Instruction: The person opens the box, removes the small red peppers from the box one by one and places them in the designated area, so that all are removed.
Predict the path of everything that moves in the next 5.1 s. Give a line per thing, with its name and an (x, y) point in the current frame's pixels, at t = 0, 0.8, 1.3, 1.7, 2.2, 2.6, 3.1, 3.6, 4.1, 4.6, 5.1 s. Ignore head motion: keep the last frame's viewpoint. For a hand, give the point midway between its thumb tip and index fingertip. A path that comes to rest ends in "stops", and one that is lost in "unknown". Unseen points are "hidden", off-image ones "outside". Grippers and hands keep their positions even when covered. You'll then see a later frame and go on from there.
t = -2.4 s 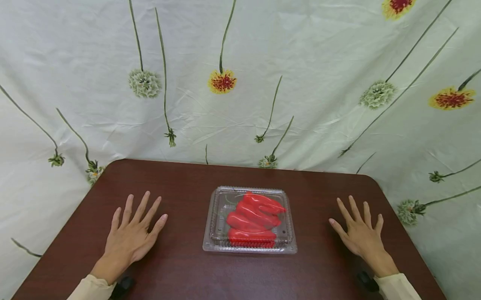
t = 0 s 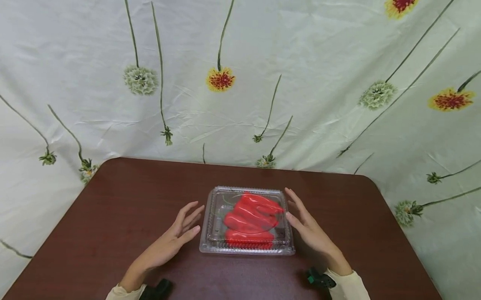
left hand: (190, 212) (196, 222) (201, 227) (202, 229) (203, 237) (202, 242) (202, 244) (203, 245) (203, 245) (200, 244) (200, 239)
right hand: (276, 202) (268, 207) stops

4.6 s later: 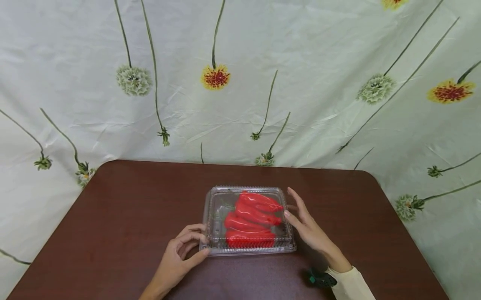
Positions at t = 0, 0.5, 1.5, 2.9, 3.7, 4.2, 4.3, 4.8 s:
left hand: (200, 245) (199, 240) (204, 227) (204, 228) (203, 225) stops
right hand: (275, 201) (283, 213) (278, 222) (273, 228) (281, 230) (270, 223) (267, 222) (246, 227)

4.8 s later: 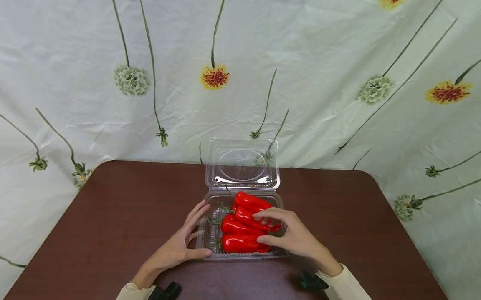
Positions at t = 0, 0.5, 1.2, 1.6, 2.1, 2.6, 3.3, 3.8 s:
small red pepper: (245, 242) (245, 242) (245, 242) (245, 242) (250, 234) (263, 217) (277, 206) (289, 202)
right hand: (246, 228) (230, 236) (229, 242) (231, 241) (234, 233) (244, 217) (261, 201) (273, 193)

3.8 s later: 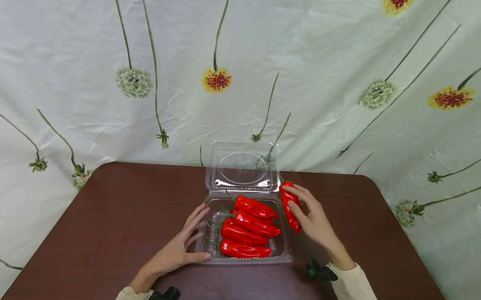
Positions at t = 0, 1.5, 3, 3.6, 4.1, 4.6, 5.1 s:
small red pepper: (290, 206) (302, 205) (299, 209) stops
right hand: (274, 197) (287, 196) (286, 198) (289, 195) (281, 194) (266, 201) (246, 217)

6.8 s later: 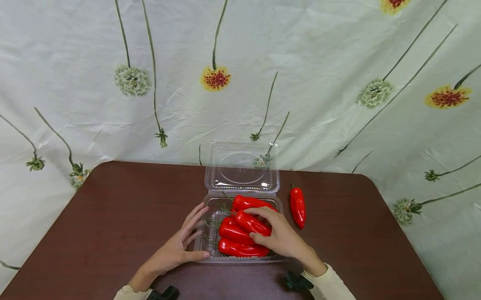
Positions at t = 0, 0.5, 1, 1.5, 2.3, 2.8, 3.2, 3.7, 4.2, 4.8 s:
small red pepper: (256, 225) (258, 222) (264, 217) (278, 206) (298, 200) (310, 197) (312, 199) (314, 205) stops
right hand: (238, 223) (239, 221) (244, 214) (258, 205) (282, 190) (292, 189) (295, 190) (299, 193) (299, 196) (297, 196)

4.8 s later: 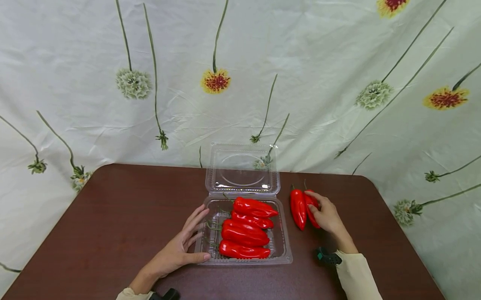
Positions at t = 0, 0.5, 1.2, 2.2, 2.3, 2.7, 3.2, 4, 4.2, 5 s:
right hand: (297, 198) (298, 197) (299, 196) (289, 194) (287, 195) (271, 202) (250, 220) (232, 233) (231, 232) (228, 234)

